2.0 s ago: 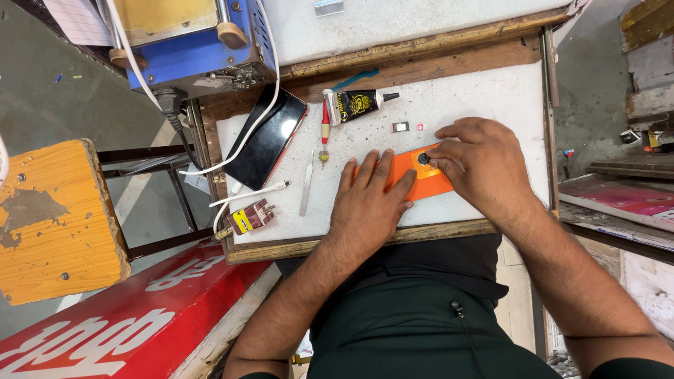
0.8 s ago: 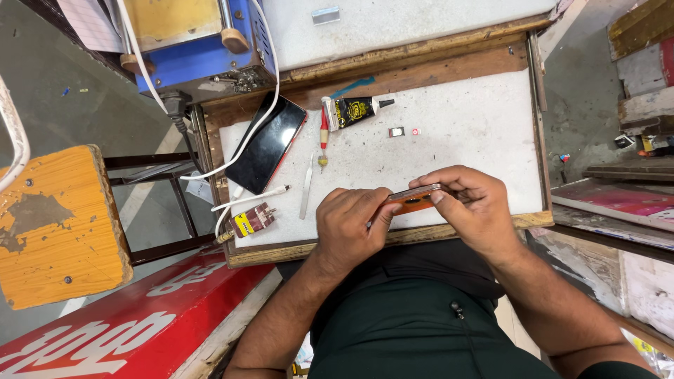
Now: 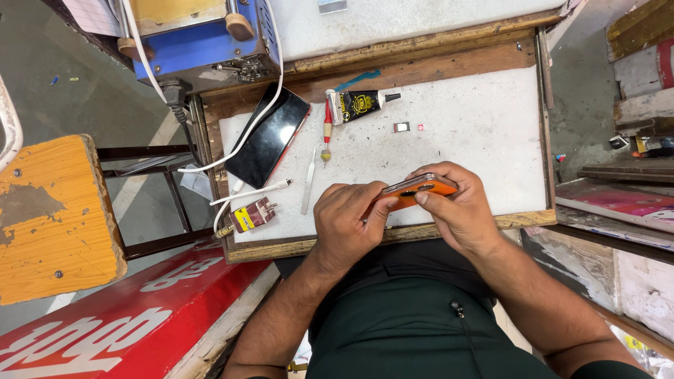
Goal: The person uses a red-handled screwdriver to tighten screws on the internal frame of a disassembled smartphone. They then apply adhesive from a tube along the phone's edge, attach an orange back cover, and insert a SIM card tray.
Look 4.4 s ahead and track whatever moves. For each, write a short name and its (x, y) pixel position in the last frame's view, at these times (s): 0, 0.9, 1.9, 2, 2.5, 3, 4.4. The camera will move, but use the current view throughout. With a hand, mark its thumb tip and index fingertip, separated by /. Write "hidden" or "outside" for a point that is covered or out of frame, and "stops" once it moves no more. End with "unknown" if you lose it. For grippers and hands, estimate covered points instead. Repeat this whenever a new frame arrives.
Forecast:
orange smartphone: (404, 194) (398, 198) (412, 202) (424, 197) (420, 186) (420, 183) (396, 185)
left hand: (397, 196)/(386, 189) (402, 201)/(394, 192) (422, 202)/(422, 193) (426, 199)/(426, 191) (410, 194)/(407, 179) (412, 189)/(407, 178) (369, 186)/(370, 167)
right hand: (420, 195)/(417, 176) (424, 196)/(414, 181) (456, 201)/(435, 176) (462, 198)/(441, 174) (461, 186)/(435, 163) (452, 172)/(450, 163) (413, 176)/(399, 167)

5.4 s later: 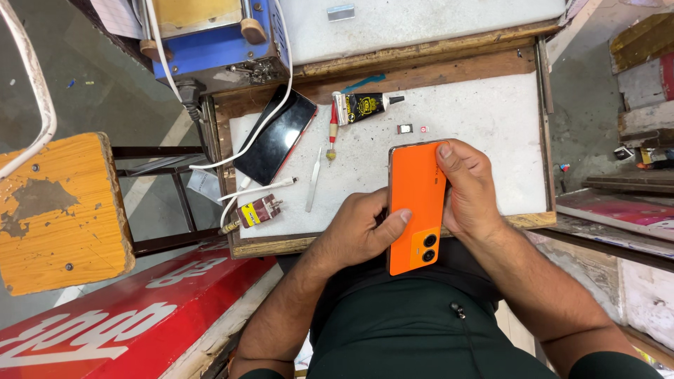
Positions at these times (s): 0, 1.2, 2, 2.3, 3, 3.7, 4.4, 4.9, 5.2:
orange smartphone: (416, 206) (420, 192) (405, 193) (407, 186) (407, 181) stops
SIM card tray: (404, 128) (404, 128) (404, 128) (404, 128) (404, 128) (391, 132) stops
red and white SIM card: (423, 128) (423, 128) (423, 128) (423, 128) (423, 128) (423, 128) (408, 129) stops
left hand: (408, 214)/(409, 209) (409, 198)/(400, 191) (397, 178)/(398, 171) (396, 176)/(395, 167) (373, 136)/(373, 123) (388, 136)/(383, 131) (386, 139)/(387, 130) (391, 146)/(395, 125) (390, 144)/(395, 123)
right hand: (447, 149)/(426, 160) (439, 193)/(439, 175) (409, 213)/(402, 168) (411, 212)/(404, 162) (411, 216)/(401, 178) (427, 140)/(428, 126) (413, 136)/(410, 127) stops

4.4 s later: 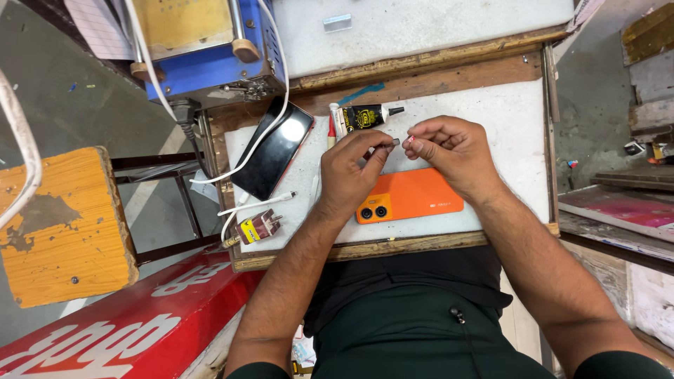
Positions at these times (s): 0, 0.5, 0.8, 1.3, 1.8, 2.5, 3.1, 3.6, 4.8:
SIM card tray: (393, 142) (392, 144) (393, 142) (397, 148) (400, 150) (405, 150) (402, 149) (404, 140) hidden
red and white SIM card: (409, 140) (408, 145) (410, 141) (405, 148) (400, 155) (402, 156) (383, 155) (394, 142) hidden
left hand: (387, 148)/(388, 139) (393, 155)/(396, 133) (391, 153)/(396, 131) (393, 155)/(400, 137) (397, 158)/(401, 139) (401, 159)/(407, 140) (382, 153)/(388, 144) (392, 147)/(392, 142) (398, 154)/(403, 141)

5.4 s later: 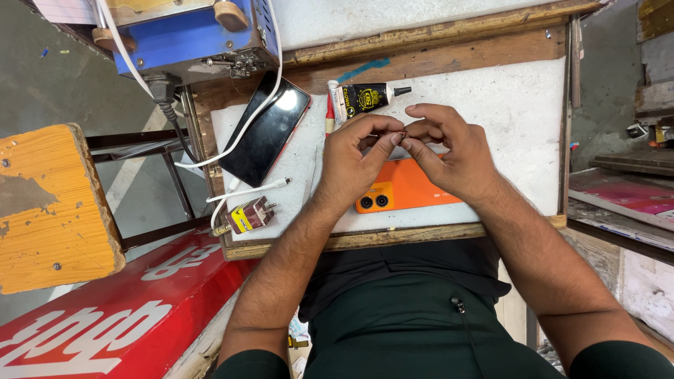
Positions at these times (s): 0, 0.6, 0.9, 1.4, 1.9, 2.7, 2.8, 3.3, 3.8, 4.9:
red and white SIM card: hidden hidden hidden hidden (393, 129) (399, 129) (401, 131) (400, 129) hidden (407, 122)
right hand: (407, 142)/(412, 110) (409, 141)/(414, 105) (414, 138)/(415, 105) (415, 136)/(414, 106) (416, 138)/(410, 115) (418, 134)/(418, 118) (418, 134)/(418, 118) (414, 137)/(412, 120) (414, 138)/(413, 123) (419, 133)/(419, 122)

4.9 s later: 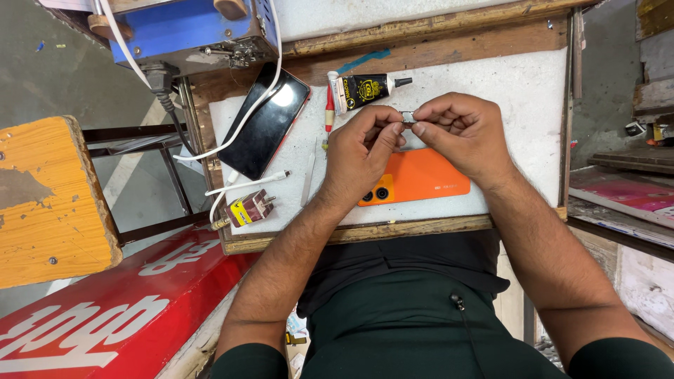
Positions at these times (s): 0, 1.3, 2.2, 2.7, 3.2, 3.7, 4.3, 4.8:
left hand: (398, 128)/(400, 123) (401, 128)/(400, 119) (396, 126)/(408, 115) (402, 134)/(405, 118) (403, 128)/(402, 120) (396, 120)/(403, 119) (399, 122)/(402, 114) (394, 117)/(396, 109)
right hand: (419, 127)/(419, 117) (414, 128)/(411, 116) (419, 125)/(415, 106) (412, 130)/(407, 101) (413, 131)/(411, 96) (413, 130)/(413, 100) (411, 131)/(413, 94) (419, 121)/(424, 97)

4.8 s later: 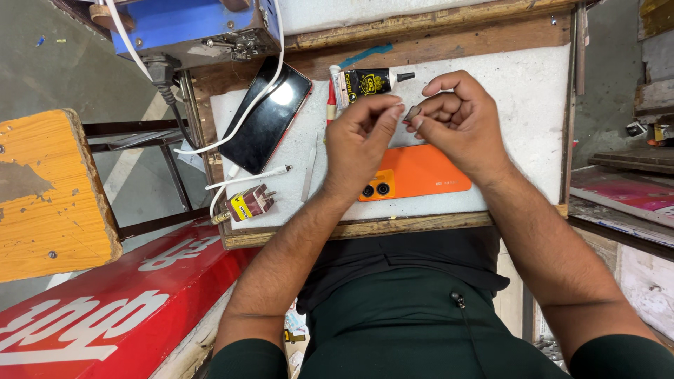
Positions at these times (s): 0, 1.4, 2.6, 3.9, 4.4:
orange smartphone: (414, 173) (414, 173) (414, 173) (420, 140) (463, 101)
SIM card tray: (412, 114) (404, 112) (404, 120) hidden (393, 142)
left hand: (396, 113)/(398, 105) (391, 115)/(395, 107) (399, 123)/(398, 110) (338, 114)/(344, 100) (388, 148)/(389, 134)
right hand: (421, 118)/(426, 93) (412, 123)/(409, 101) (411, 128)/(406, 110) (421, 143)/(407, 128) (494, 76)/(460, 84)

